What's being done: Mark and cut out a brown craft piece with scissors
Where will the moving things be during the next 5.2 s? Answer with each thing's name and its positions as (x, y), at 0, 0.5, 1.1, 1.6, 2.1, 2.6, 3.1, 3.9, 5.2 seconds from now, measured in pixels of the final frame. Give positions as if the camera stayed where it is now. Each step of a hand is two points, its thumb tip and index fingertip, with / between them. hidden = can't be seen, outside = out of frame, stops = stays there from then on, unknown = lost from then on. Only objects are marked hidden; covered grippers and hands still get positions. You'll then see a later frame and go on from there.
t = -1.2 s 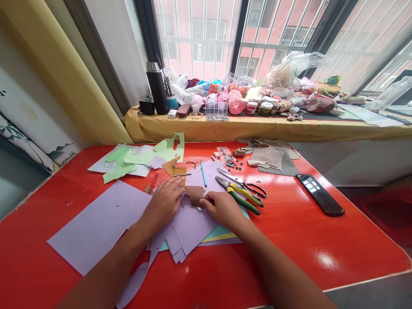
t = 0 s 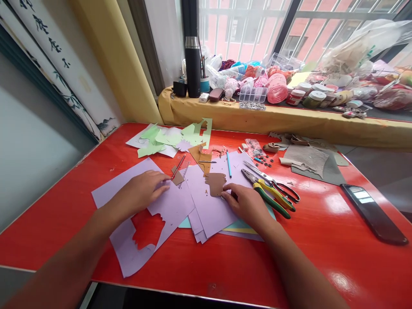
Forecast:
clear plastic ruler: (178, 166) hidden hidden (196, 162) (213, 171) (215, 198) (219, 194) (220, 188) (217, 190)
large purple sheet with cut-out hole: (142, 209) (140, 206) (134, 196) stops
left hand: (170, 184)/(171, 182) (189, 169)/(182, 171) (193, 171)/(186, 171) (195, 165)/(191, 160) (198, 147)/(192, 149) (211, 184)/(205, 188) (208, 194)/(214, 187) (208, 191)/(215, 185) (208, 190)/(215, 185)
right hand: (225, 193)/(222, 190) (225, 194)/(222, 190) (224, 195)/(220, 189) (233, 194)/(232, 190) (225, 187)/(224, 179) (228, 204)/(226, 195) (235, 202)/(230, 190) (237, 194)/(230, 192) (232, 195)/(224, 192)

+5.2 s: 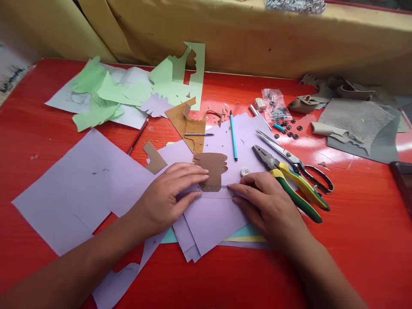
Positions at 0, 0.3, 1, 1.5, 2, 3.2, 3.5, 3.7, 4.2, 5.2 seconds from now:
left hand: (200, 189)/(211, 178) (200, 189)/(210, 181) (200, 189)/(210, 179) (200, 188)/(209, 178) (200, 189)/(210, 180) (199, 190)/(210, 181) (199, 190)/(210, 182) (198, 190)/(210, 182) (197, 190)/(210, 181) (195, 176)/(208, 170)

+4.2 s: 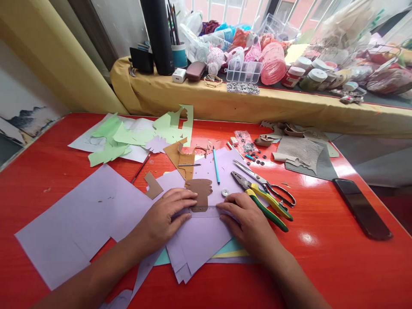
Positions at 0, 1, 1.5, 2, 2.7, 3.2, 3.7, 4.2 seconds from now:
clear plastic ruler: (205, 211) (203, 210) (205, 210) (204, 207) (204, 204) stops
small round silver snap base: (225, 193) (225, 193) (225, 193) (222, 185) stops
left hand: (188, 210)/(199, 202) (186, 198)/(197, 192) (194, 183)/(202, 178) (202, 180)/(209, 184) (183, 214)/(195, 206) stops
right hand: (224, 211)/(216, 208) (222, 213)/(216, 207) (220, 211)/(215, 204) (221, 202)/(216, 195) (218, 204)/(212, 200) stops

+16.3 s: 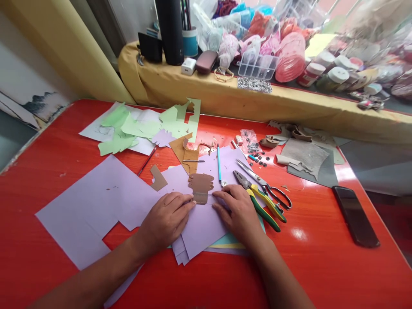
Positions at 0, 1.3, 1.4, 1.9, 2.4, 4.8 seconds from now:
large purple sheet with cut-out hole: (100, 210) (103, 224) (104, 225) (100, 218) stops
small L-shaped brown scrap: (158, 179) (159, 183) (157, 180) (164, 189) (166, 187) (175, 180)
left hand: (186, 208)/(198, 204) (154, 177)/(153, 180) (154, 174)/(152, 176) (155, 196)/(157, 200) (163, 196)/(165, 198) (197, 211)/(177, 225)
right hand: (216, 202)/(213, 195) (217, 204)/(215, 200) (216, 205)/(215, 201) (216, 205)/(215, 200) (216, 205)/(214, 200) (236, 203)/(219, 192)

